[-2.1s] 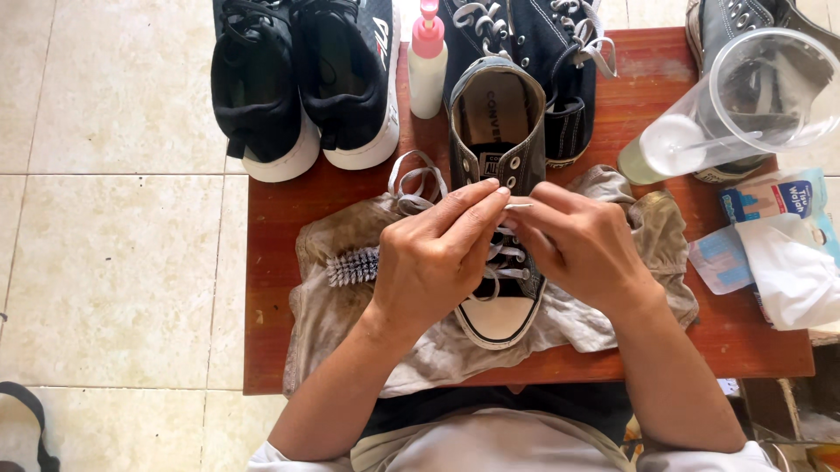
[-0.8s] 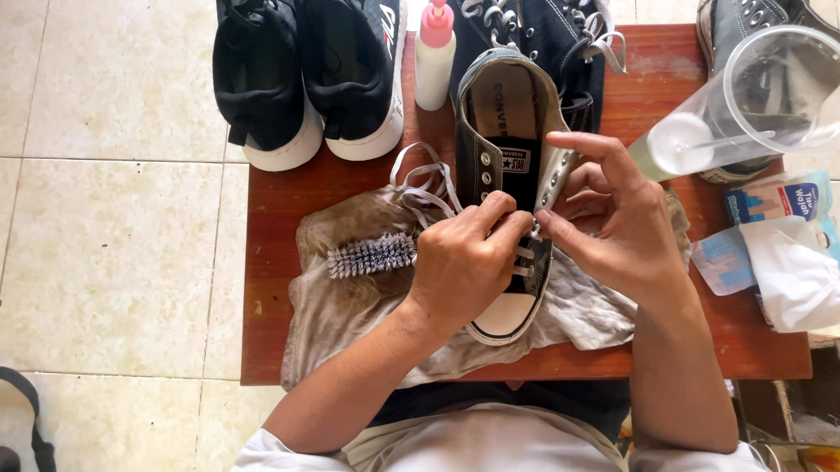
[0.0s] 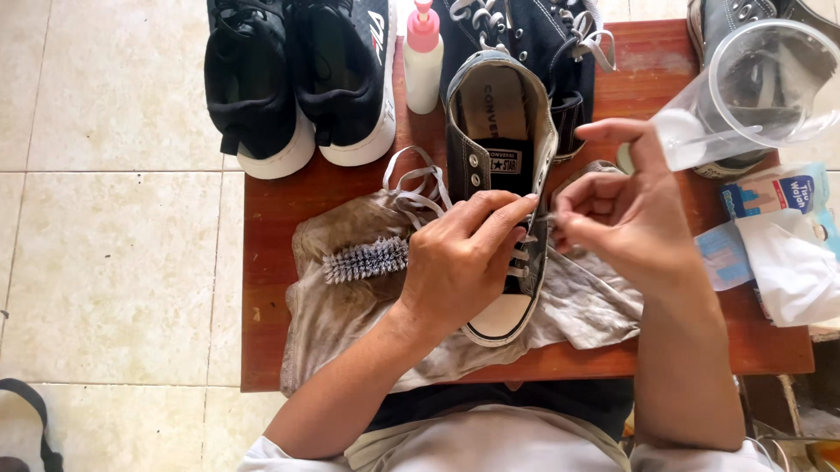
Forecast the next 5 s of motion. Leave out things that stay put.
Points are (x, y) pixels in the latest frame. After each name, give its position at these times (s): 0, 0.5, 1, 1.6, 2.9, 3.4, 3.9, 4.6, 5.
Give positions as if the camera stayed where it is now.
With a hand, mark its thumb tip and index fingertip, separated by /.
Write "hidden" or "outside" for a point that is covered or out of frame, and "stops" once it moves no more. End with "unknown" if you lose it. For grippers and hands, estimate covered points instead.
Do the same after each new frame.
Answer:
white shoelace: (535, 229) (559, 266) (512, 227) (564, 266) (553, 215) (556, 242) (544, 230) (521, 231) (503, 230)
left hand: (518, 222)/(533, 197) (542, 250)/(558, 244) (483, 244)/(482, 240) (531, 246)/(550, 244) (497, 218)/(510, 198) (564, 299)/(562, 247) (535, 240)/(526, 231) (513, 219)/(516, 218) (480, 185)/(473, 173)
right hand: (555, 226)/(576, 142) (627, 278)/(639, 189) (582, 220)/(573, 218) (666, 303)/(628, 311) (643, 212)/(604, 202) (591, 236)/(570, 226) (599, 227)/(567, 183) (537, 222)/(537, 203) (525, 203)/(519, 186)

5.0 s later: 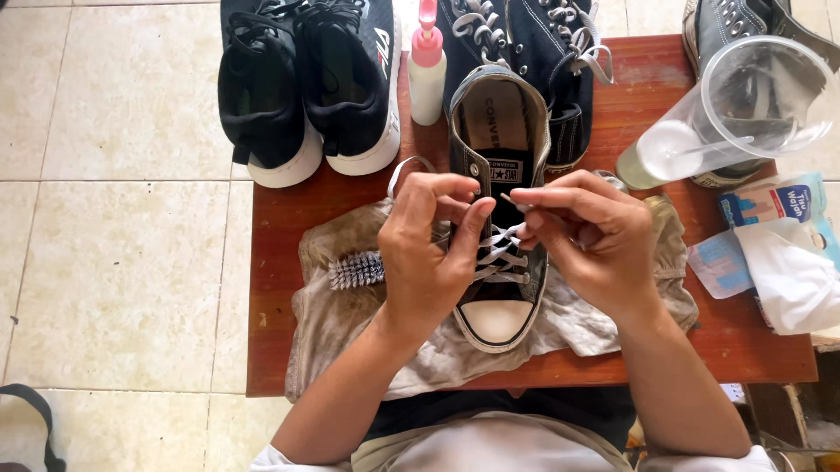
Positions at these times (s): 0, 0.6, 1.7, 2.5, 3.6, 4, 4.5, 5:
white shoelace: (505, 240) (496, 236) (490, 229) (522, 219) (484, 246) (470, 218) (491, 236) (499, 238)
left hand: (482, 196)/(475, 185) (477, 204)/(459, 168) (467, 193)/(467, 185) (497, 218)/(494, 213) (458, 229)/(468, 266) (415, 169)/(418, 157) (453, 219)/(473, 225) (484, 245)/(481, 231)
right hand: (526, 214)/(520, 198) (497, 206)/(497, 202) (496, 211)/(500, 191) (632, 248)/(631, 244) (547, 195)/(537, 185) (525, 203)/(521, 191) (515, 206)/(511, 199) (511, 209)/(504, 201)

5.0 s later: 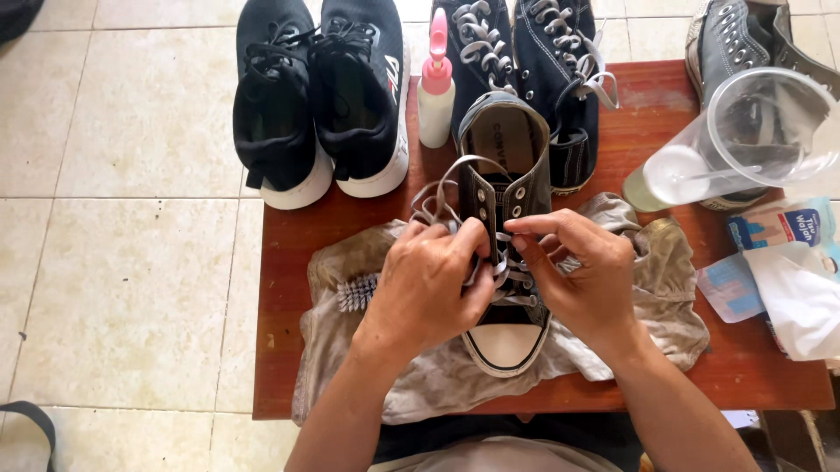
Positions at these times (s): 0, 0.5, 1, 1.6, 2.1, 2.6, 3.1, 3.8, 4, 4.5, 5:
black Converse low-top sneaker: (505, 233) (505, 233) (502, 229) (506, 268) stops
white shoelace: (503, 262) (507, 246) (495, 261) (495, 261) (510, 304) (548, 331) (533, 297) (540, 282) (520, 288) (546, 281) (485, 334)
left hand: (488, 270)/(485, 256) (515, 271)/(519, 271) (486, 220)/(479, 211) (499, 261)/(485, 253) (502, 352)/(528, 297) (440, 361)/(460, 345) (506, 314)/(555, 302) (540, 353)/(552, 320) (531, 350)/(543, 339) (543, 311)/(568, 321) (478, 312)/(514, 304)
right hand: (515, 234)/(507, 227) (523, 241)/(505, 214) (517, 208)/(537, 199) (531, 246)/(550, 242) (521, 337)/(520, 292) (768, 339)/(709, 339) (520, 341)/(512, 301) (548, 264)/(555, 277) (524, 290)/(537, 301) (564, 272)/(559, 285) (565, 408)/(560, 383)

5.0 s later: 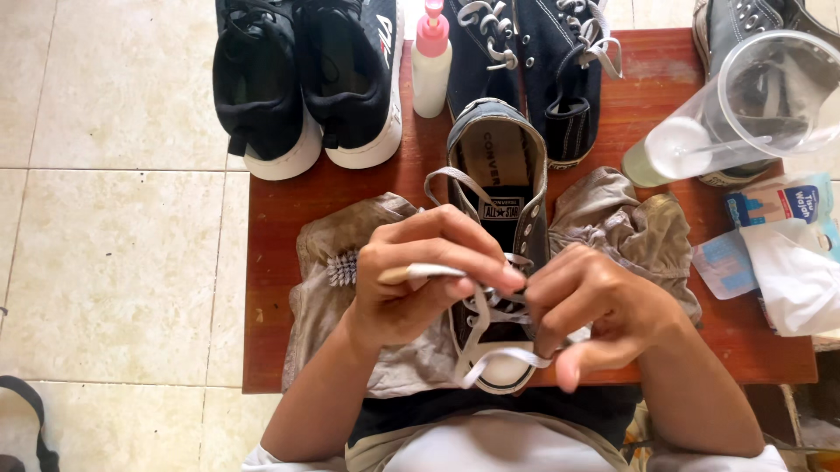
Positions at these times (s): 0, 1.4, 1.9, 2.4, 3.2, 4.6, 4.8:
white shoelace: (482, 304) (516, 280) (518, 285) (528, 286) (520, 284) (543, 253) (563, 273)
left hand: (475, 280)/(513, 273) (525, 242)/(503, 255) (528, 244)/(524, 250) (530, 247)/(535, 247) (513, 263)/(532, 262) (506, 255)/(498, 238) (513, 250)/(510, 240)
right hand: (562, 377)/(555, 354) (544, 246)/(559, 240) (547, 262)/(582, 209) (551, 252)/(588, 249) (537, 282)/(524, 255) (607, 280)/(602, 260) (636, 299)/(628, 277)

